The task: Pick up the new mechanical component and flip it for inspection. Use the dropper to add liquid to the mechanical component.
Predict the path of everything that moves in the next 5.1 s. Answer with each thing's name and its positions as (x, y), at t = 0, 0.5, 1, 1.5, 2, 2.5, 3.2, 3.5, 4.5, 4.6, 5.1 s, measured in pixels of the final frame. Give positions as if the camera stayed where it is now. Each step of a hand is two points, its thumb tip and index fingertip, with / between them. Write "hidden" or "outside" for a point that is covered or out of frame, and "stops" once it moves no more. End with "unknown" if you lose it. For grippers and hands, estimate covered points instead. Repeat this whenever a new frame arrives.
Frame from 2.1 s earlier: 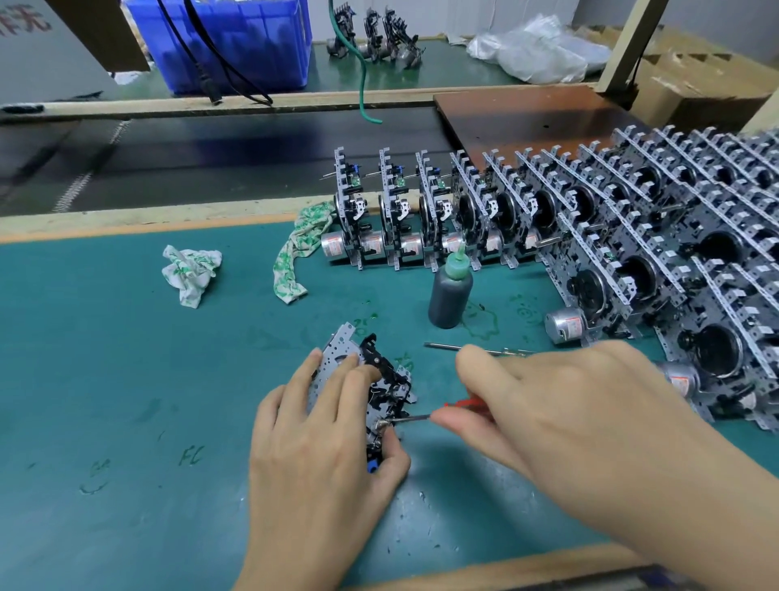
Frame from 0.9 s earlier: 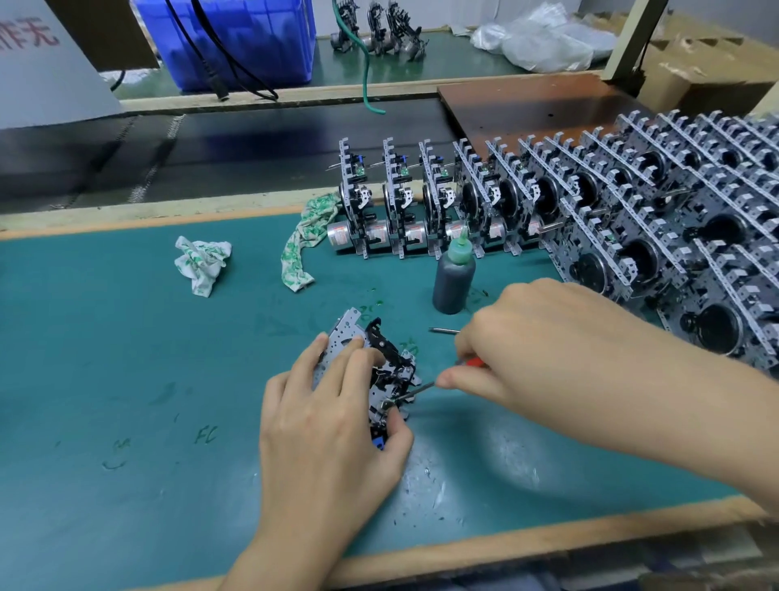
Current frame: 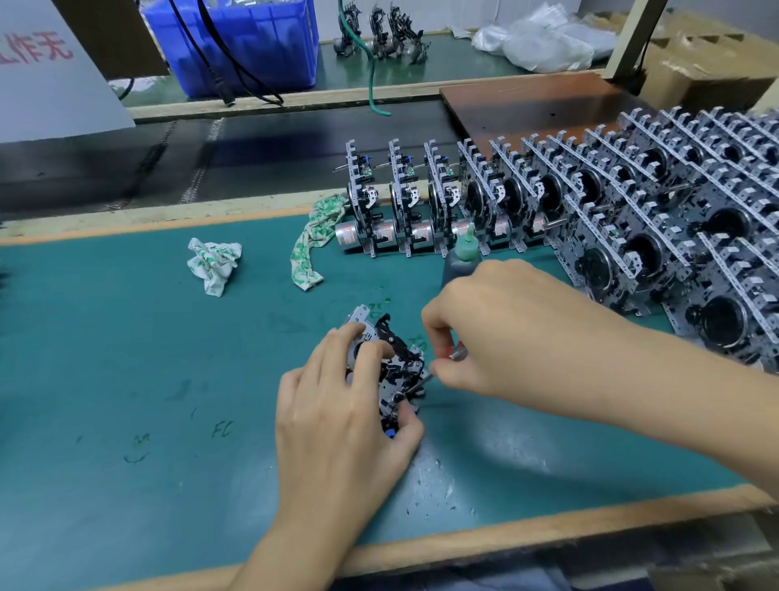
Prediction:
metal cassette mechanism with motor: (382, 370) (384, 371) (384, 370) (381, 369) (383, 371) (385, 367) (386, 367) (384, 369) (356, 380) (363, 379) (425, 348)
red-handled screwdriver: (450, 357) (437, 383) (432, 384) (430, 382) (460, 381) (460, 373) (448, 384) (444, 386) (379, 288) stops
left hand: (402, 409)/(386, 364) (403, 407)/(385, 363) (402, 407)/(388, 362) (419, 397)/(417, 389) (419, 388)/(417, 390) (411, 417)/(395, 344) (412, 421)/(393, 354) (411, 419)/(390, 357) (382, 429)/(367, 363) (378, 432)/(372, 362) (407, 404)/(347, 347)
right hand: (420, 353)/(442, 348) (504, 397)/(503, 390) (435, 347)/(466, 356) (413, 339)/(434, 340) (468, 388)/(500, 378) (459, 370)/(508, 357) (508, 430)/(504, 387) (417, 369)/(500, 378) (418, 315)/(388, 292) (417, 361)/(386, 332) (463, 404)/(505, 384)

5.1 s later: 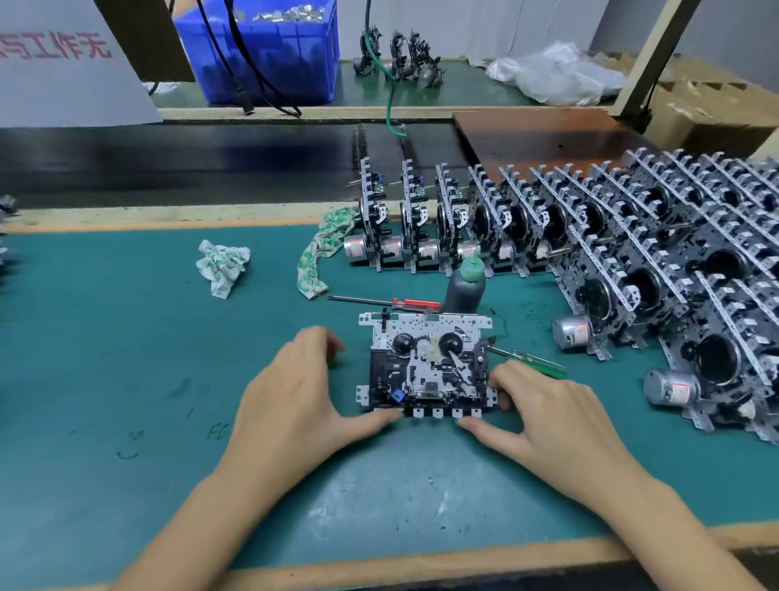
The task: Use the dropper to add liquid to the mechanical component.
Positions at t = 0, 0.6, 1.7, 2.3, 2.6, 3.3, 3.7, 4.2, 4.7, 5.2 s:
left hand: (405, 418)/(349, 357) (423, 405)/(352, 408) (430, 427)/(356, 407) (418, 408)/(344, 415) (418, 436)/(353, 411) (392, 419)/(330, 422) (397, 426)/(333, 425) (398, 425)/(335, 422) (418, 433)/(340, 421) (430, 460)/(355, 424)
right hand: (460, 423)/(501, 405) (457, 409)/(502, 402) (449, 408)/(503, 397) (445, 425)/(498, 408) (447, 418)/(499, 415) (444, 438)/(499, 416) (448, 439)/(501, 421) (449, 419)/(502, 417) (447, 417)/(501, 417) (447, 424)/(502, 410)

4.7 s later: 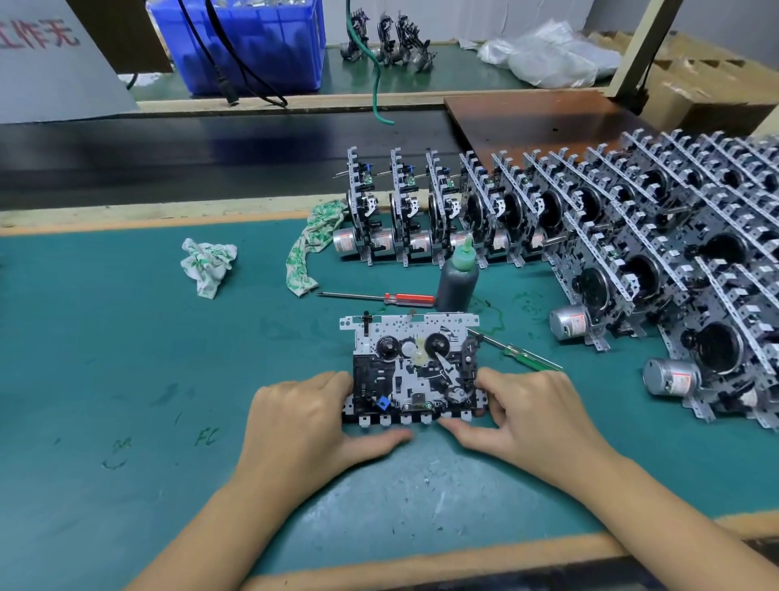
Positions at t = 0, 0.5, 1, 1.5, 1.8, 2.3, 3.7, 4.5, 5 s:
metal cassette mechanism with motor: (413, 369) (417, 368) (416, 377) (403, 389) (404, 391) (415, 389) (419, 388) stops
left hand: (411, 433)/(332, 423) (425, 461)/(347, 426) (414, 422)/(334, 428) (324, 355)/(321, 437) (319, 337)/(308, 370) (443, 357)/(440, 352) (441, 361)/(440, 355) stops
right hand: (442, 416)/(498, 413) (442, 423)/(498, 406) (452, 420)/(499, 418) (457, 341)/(492, 420) (457, 383)/(469, 357) (426, 404)/(429, 360) (425, 404)/(425, 361) (434, 402)/(432, 342) (419, 410)/(425, 365)

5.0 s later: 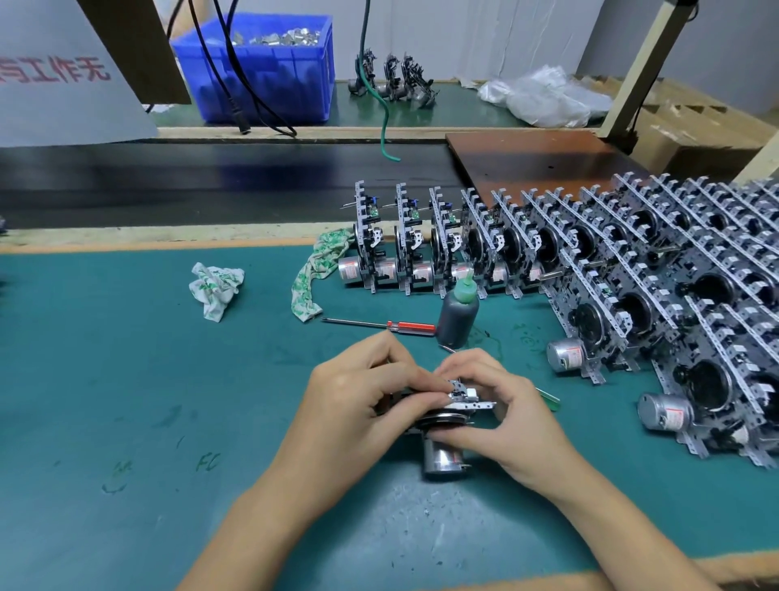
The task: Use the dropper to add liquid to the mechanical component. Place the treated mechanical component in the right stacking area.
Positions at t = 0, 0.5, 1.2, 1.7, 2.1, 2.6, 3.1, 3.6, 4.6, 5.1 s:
metal cassette mechanism with motor: (424, 417) (423, 409) (415, 412) (478, 394) (574, 329) (539, 338) (505, 369) (534, 338) (552, 329) (552, 329)
left hand: (440, 391)/(447, 385) (443, 384)/(450, 377) (413, 369)/(418, 360) (457, 354)/(457, 333) (594, 245)/(587, 248) (528, 284)/(526, 291) (514, 288)/(504, 293) (548, 265)/(547, 269) (266, 310)/(280, 326) outside
right hand: (421, 439)/(427, 395) (454, 423)/(457, 397) (408, 390)/(445, 375) (487, 374)/(534, 389) (595, 276)/(660, 326) (548, 315)/(568, 346) (514, 316)/(566, 358) (558, 281)/(571, 305) (242, 301)/(259, 299) outside

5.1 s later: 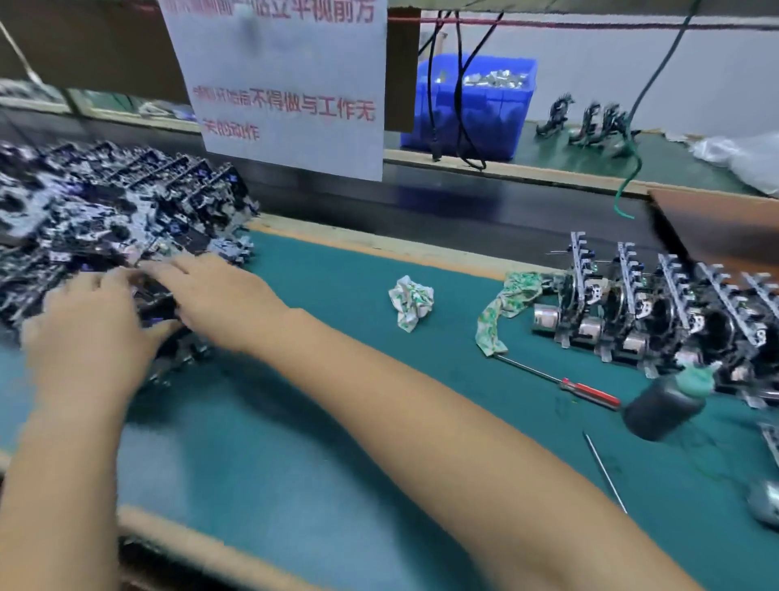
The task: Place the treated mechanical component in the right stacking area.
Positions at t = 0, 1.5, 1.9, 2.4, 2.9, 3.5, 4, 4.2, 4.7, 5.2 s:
green-handled screwdriver: (618, 500) (618, 500) (718, 532) (702, 509) stops
dark dropper bottle with green cap: (666, 405) (666, 405) (666, 405) (666, 405) (666, 405) (666, 405) (724, 395) (766, 409) (733, 436) (725, 440)
metal cassette mechanism with motor: (158, 323) (610, 502) (624, 518) (631, 521) (651, 538) (627, 527) (620, 524) (629, 522) stops
left hand: (157, 331)/(129, 293) outside/(599, 428) outside/(620, 442) (601, 580)/(633, 443) outside/(630, 432) (582, 585)/(602, 421) (609, 488)/(594, 419) (643, 478)/(628, 442) (624, 464)/(629, 443) (621, 448)/(631, 442)
right hand: (173, 296)/(138, 259) (652, 559)/(674, 492) (733, 573)/(742, 545) (715, 547)/(695, 536) (730, 546)/(708, 530) (682, 421)/(740, 380) (697, 393)/(718, 363) (743, 404)/(740, 376) (742, 406)/(703, 413) (717, 397)/(689, 418)

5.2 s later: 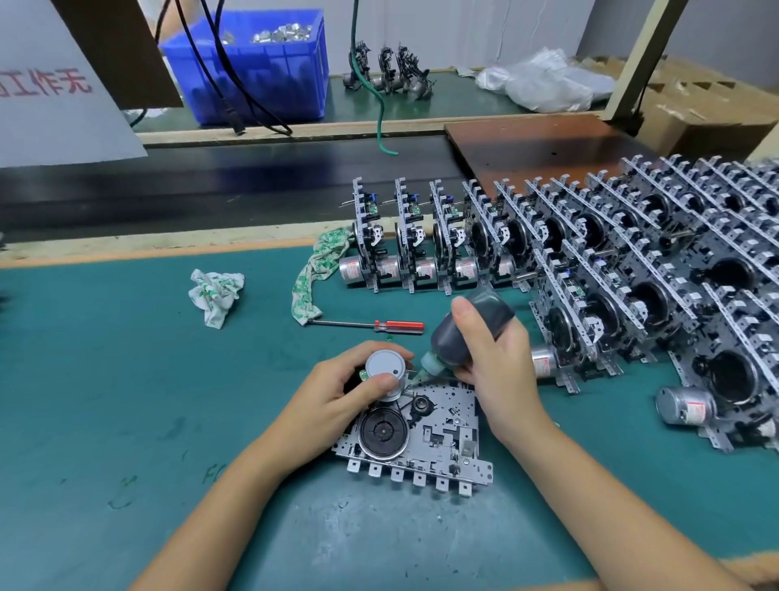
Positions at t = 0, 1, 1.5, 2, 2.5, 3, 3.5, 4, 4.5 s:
dark dropper bottle with green cap: (466, 331) (538, 292) (478, 328) (472, 335) (500, 322) (466, 301) (462, 313) stops
metal cassette mechanism with motor: (416, 431) (384, 355) (382, 362) (382, 365) (378, 355) (412, 393) (407, 398) (396, 401) (401, 381)
left hand: (397, 370)/(415, 360) (367, 324)/(396, 318) (416, 358)/(406, 352) (415, 353)/(414, 348) (419, 336)/(420, 346) (390, 340)/(399, 328) (398, 369)/(385, 340) (389, 381)/(387, 342) (273, 312)/(376, 333)
right hand: (451, 298)/(446, 322) (576, 251)/(512, 275) (488, 297)/(450, 315) (462, 288)/(442, 325) (516, 280)/(475, 299) (440, 310)/(466, 274) (431, 319)/(461, 277) (401, 463)/(394, 320) (411, 472)/(356, 387)

